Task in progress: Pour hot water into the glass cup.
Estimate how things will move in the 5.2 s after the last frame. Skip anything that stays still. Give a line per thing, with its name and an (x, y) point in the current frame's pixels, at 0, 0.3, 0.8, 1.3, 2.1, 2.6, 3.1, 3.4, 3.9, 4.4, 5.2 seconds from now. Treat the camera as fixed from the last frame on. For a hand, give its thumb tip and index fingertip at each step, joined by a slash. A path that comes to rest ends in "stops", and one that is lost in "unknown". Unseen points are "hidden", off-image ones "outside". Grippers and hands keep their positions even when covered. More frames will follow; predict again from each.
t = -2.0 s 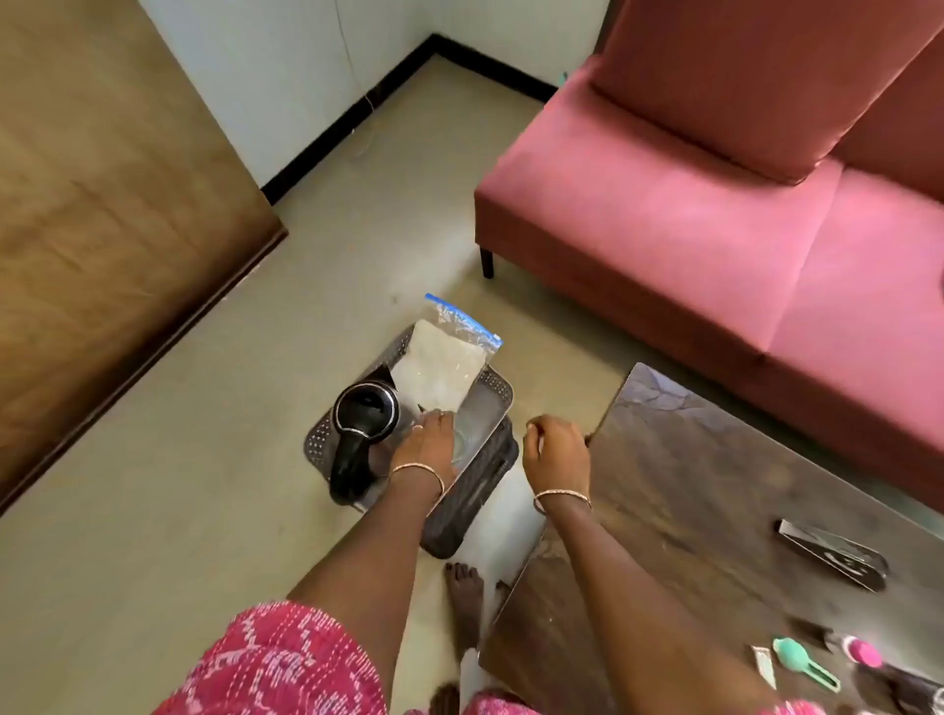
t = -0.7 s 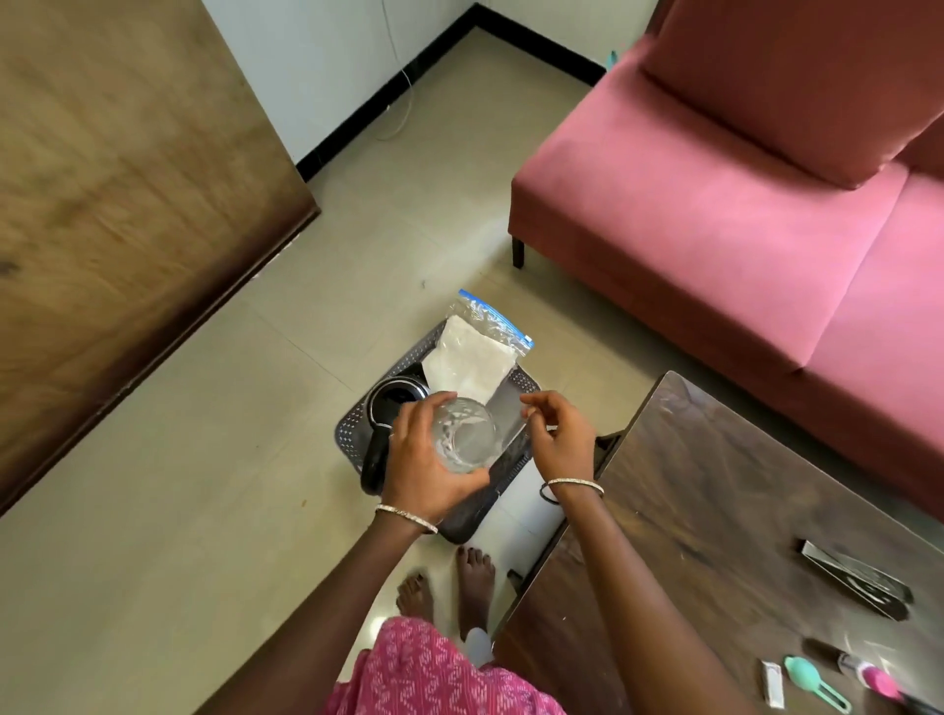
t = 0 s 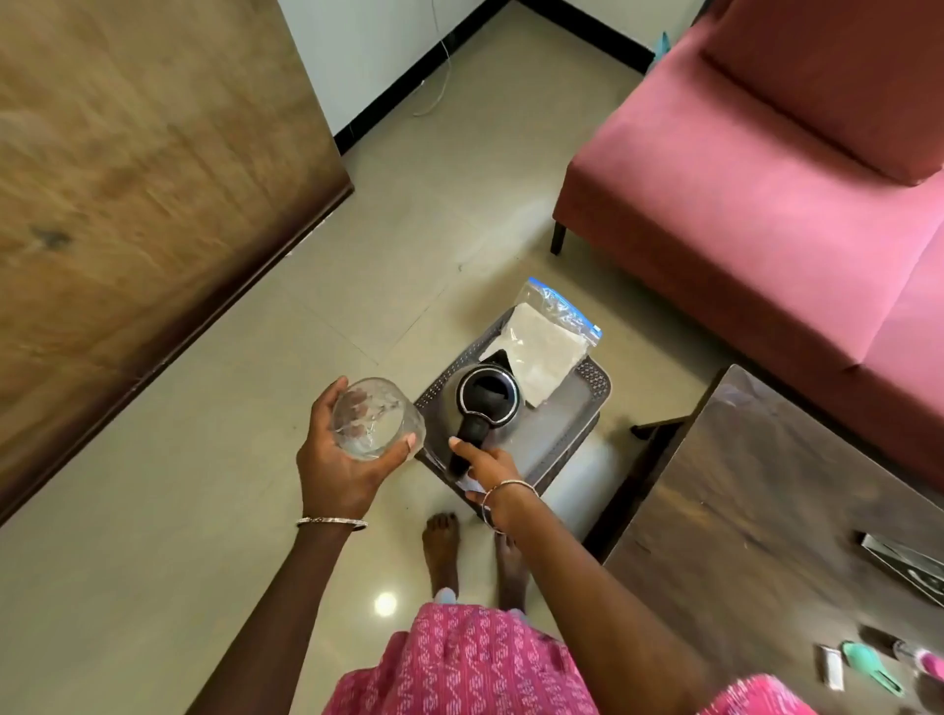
clear glass cup: (375, 420) (359, 407) (363, 384) (385, 366) (415, 373) (427, 388) (430, 378) (427, 376) stops
steel electric kettle with black handle: (484, 404) (483, 405) (487, 410) (518, 366) (569, 398) (593, 411) (594, 400) stops
left hand: (413, 442)/(350, 383) (401, 435)/(350, 376) (399, 419)/(356, 353) (421, 404)/(379, 335) (459, 412)/(411, 326) (469, 430)/(424, 342) (470, 419)/(425, 336) (469, 417)/(422, 333) stops
right hand: (447, 446)/(453, 451) (445, 451)/(452, 454) (474, 430)/(487, 453) (518, 374)/(561, 407) (531, 399)/(619, 366) (525, 418)/(618, 369) (539, 400)/(620, 359) (538, 397)/(611, 362) (531, 404)/(604, 361) stops

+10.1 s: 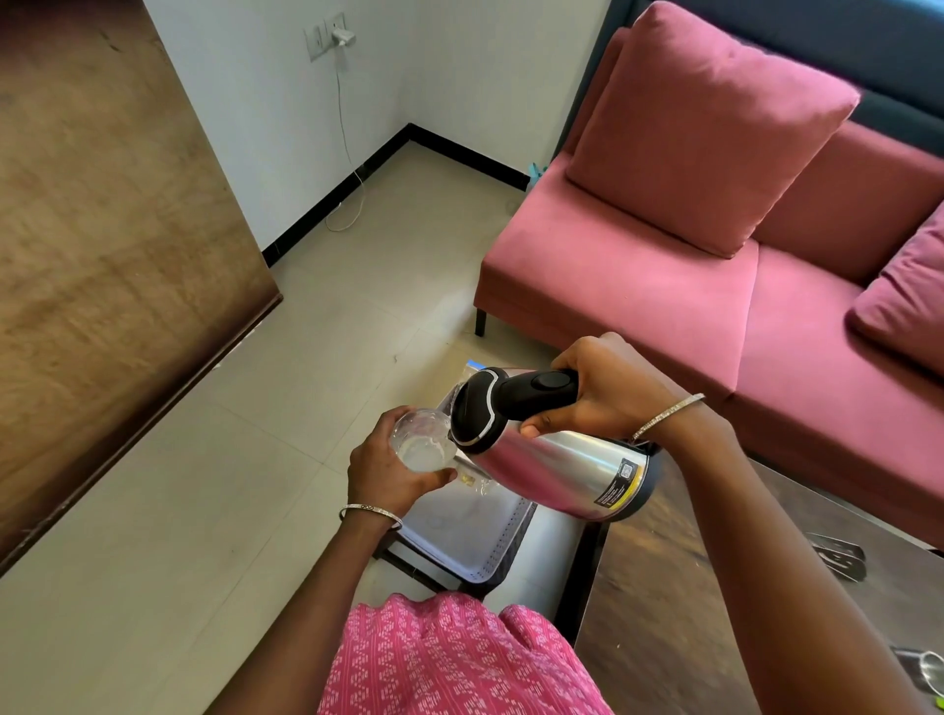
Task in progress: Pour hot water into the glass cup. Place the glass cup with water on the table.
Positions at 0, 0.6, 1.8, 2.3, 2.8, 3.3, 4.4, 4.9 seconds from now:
clear glass cup: (423, 442) (368, 452) (347, 469) (347, 485) (345, 508) (453, 557) outside outside
steel electric kettle with black handle: (555, 448) (486, 453) (455, 487) (447, 472) stops
left hand: (457, 475)/(414, 413) (405, 483)/(359, 423) (388, 494)/(337, 437) (388, 508)/(335, 451) (388, 532)/(332, 475) (495, 605)/(452, 520) outside outside
right hand: (520, 432)/(563, 402) (492, 439)/(518, 446) (451, 509)/(474, 529) (424, 490)/(439, 501) (413, 507)/(439, 513) (532, 552)/(522, 549) outside outside

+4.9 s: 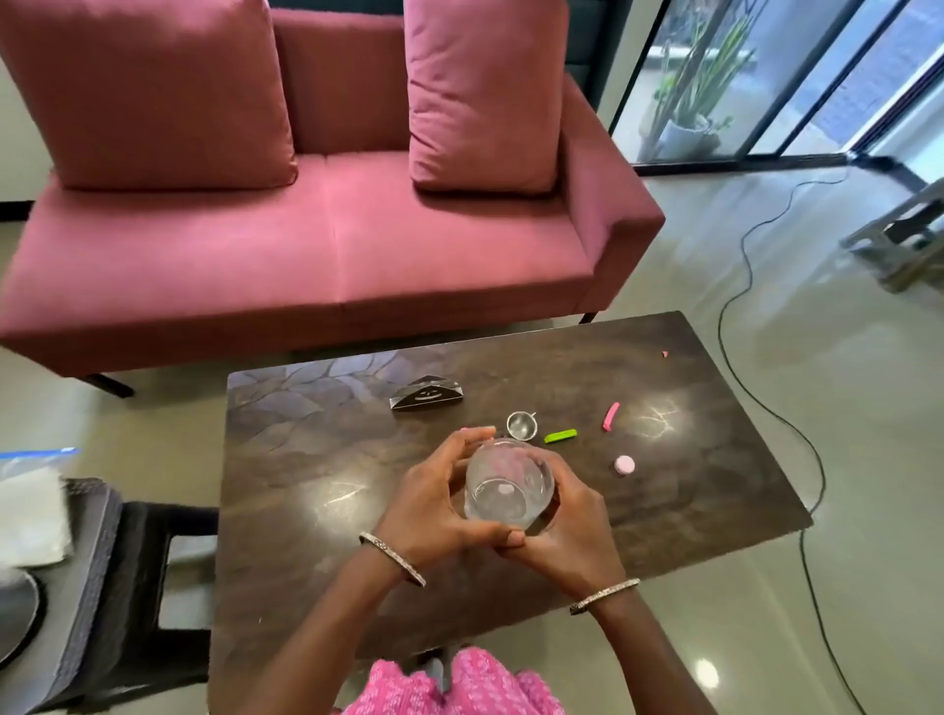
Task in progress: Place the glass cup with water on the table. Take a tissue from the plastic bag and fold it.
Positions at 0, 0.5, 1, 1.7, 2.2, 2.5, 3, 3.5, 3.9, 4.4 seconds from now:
clear glass cup: (507, 485) (535, 392) (528, 353) (519, 379) stops
left hand: (524, 540)/(496, 431) (554, 405)/(530, 348) (545, 358)/(520, 325) (530, 382)/(512, 352) (510, 383)/(503, 358) (488, 394)/(488, 389) (398, 491)/(402, 484) (122, 675)/(130, 664) outside outside
right hand: (486, 534)/(510, 452) (520, 410)/(542, 359) (524, 357)/(537, 328) (516, 382)/(526, 352) (520, 383)/(529, 355) (554, 395)/(553, 377) (475, 464)/(470, 461) (250, 598)/(247, 601) (67, 620)/(65, 626) outside

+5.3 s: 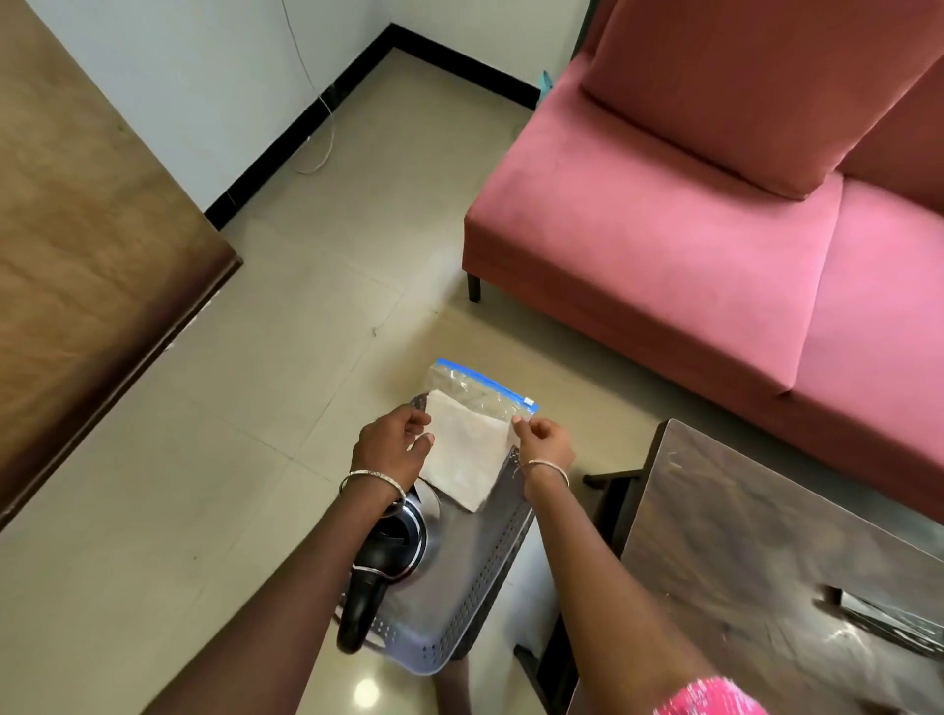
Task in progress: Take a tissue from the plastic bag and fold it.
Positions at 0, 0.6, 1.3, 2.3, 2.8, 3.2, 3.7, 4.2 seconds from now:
blue-zip plastic bag of tissues: (470, 436) (551, 573) hidden hidden hidden hidden hidden hidden
left hand: (429, 438)/(430, 426) (525, 558)/(534, 509) unknown
right hand: (516, 417)/(517, 432) (592, 533)/(587, 523) unknown

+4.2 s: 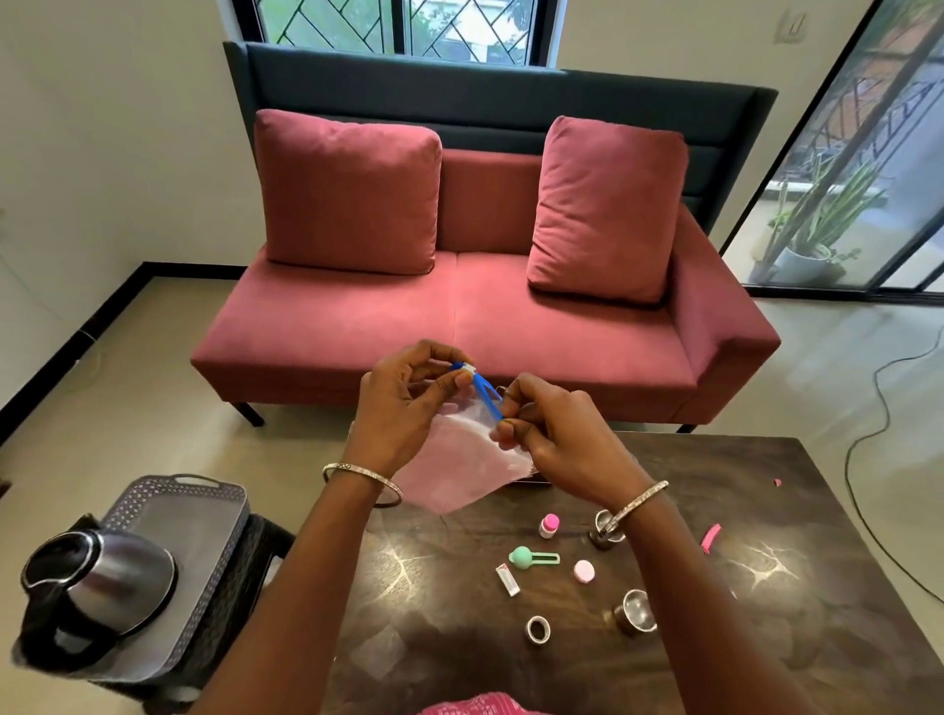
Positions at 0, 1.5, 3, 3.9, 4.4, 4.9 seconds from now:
blue-zip plastic bag of tissues: (454, 450) (482, 419) (439, 458) (435, 443) (427, 455) (416, 457)
white tissue: hidden hidden hidden (498, 367) (581, 346) (497, 478)
left hand: (471, 373)/(465, 364) (432, 432)/(443, 408) (382, 425)/(405, 416) (370, 428)/(389, 424) stops
right hand: (515, 426)/(509, 418) (543, 399)/(543, 379) (469, 426)/(473, 424) (516, 371)/(521, 371) (629, 338)/(609, 316) (475, 414)/(476, 442)

